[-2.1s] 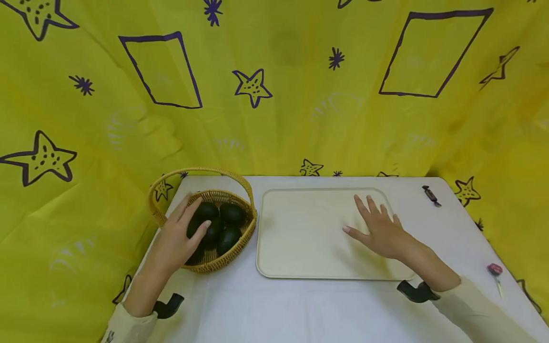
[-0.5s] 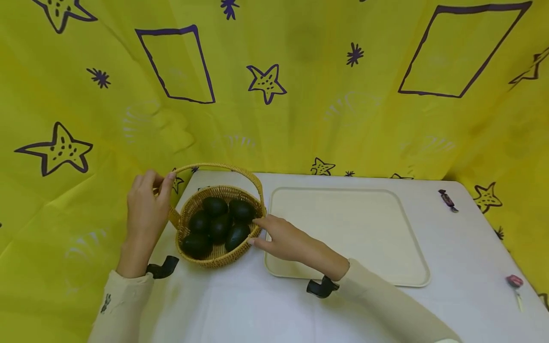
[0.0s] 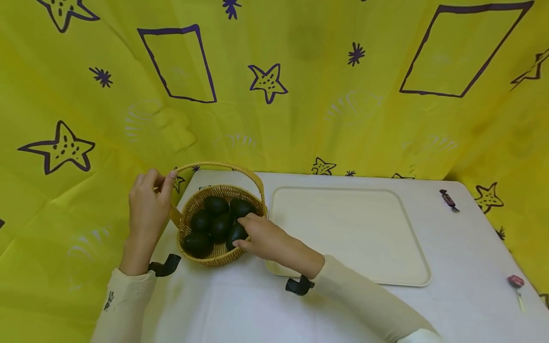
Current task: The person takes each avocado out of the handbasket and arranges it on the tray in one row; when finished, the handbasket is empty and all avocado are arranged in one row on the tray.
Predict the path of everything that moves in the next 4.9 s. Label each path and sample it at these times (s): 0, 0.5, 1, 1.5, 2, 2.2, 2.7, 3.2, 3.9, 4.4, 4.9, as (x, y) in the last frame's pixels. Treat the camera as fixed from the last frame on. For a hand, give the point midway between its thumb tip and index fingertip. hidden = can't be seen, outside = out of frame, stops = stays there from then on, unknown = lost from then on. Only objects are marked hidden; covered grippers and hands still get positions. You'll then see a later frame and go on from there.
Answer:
dark green avocado: (235, 236) (232, 239) (230, 241) (230, 239) (231, 237) (231, 237) (231, 236) (233, 229) (243, 225) (275, 217) (290, 211)
right hand: (239, 233) (238, 240) (238, 240) (237, 242) (237, 242) (237, 242) (237, 243) (236, 238) (245, 223) (278, 217) (294, 211)

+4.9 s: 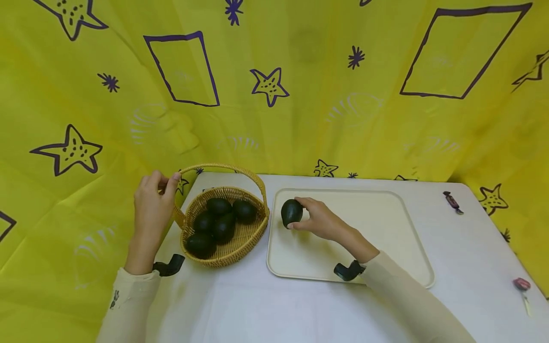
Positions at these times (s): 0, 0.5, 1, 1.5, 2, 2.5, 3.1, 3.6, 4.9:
dark green avocado: (292, 212) (285, 216) (279, 216) stops
right hand: (296, 212) (289, 215) (283, 215) (283, 214) (285, 212) (268, 220) (235, 226) (228, 235) (226, 238)

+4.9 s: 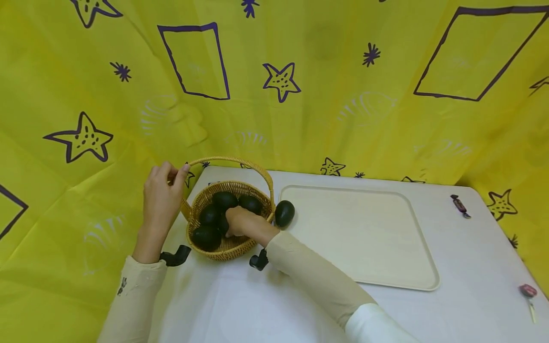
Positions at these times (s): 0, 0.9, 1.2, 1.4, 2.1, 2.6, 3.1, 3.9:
dark green avocado: (224, 224) (228, 220) (233, 218) (235, 217) (254, 215) (293, 209) (309, 210) (305, 215)
right hand: (232, 232) (234, 225) (237, 219) (238, 217) (260, 215) (298, 212) (314, 210) (310, 215)

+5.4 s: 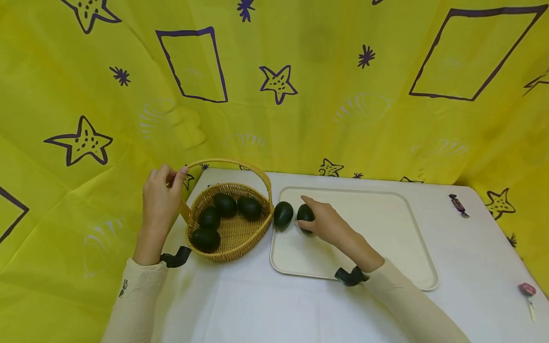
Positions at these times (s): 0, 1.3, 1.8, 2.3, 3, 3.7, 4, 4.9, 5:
dark green avocado: (250, 208) hidden hidden (241, 203) (239, 208) (238, 209) (239, 208) (242, 215) (248, 216)
right hand: (302, 211) (237, 214) (246, 210) (252, 209) (248, 212) (247, 215) (246, 212) (251, 212) (255, 213)

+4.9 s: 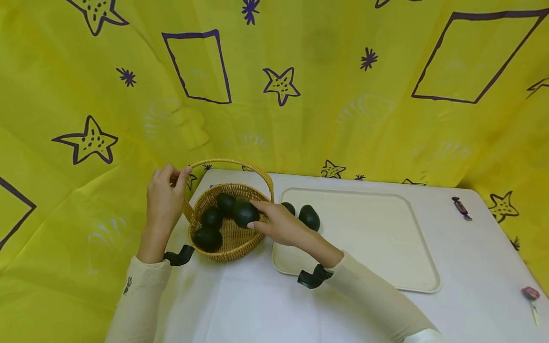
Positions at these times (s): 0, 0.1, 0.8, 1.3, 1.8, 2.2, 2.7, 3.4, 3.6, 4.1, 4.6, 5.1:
dark green avocado: (245, 213) (251, 215) (297, 212) (327, 213) (332, 219) stops
right hand: (253, 212) (258, 213) (306, 212) (337, 214) (342, 219) (341, 220) (339, 221) (338, 221) (337, 221) (339, 220) (329, 216) (272, 220)

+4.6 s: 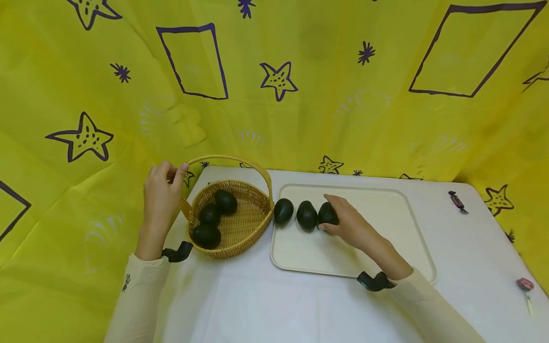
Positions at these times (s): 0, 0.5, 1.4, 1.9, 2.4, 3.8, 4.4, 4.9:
right hand: (327, 212) (270, 216) (223, 205) (232, 205) (232, 206) (228, 202) (230, 208) (224, 201)

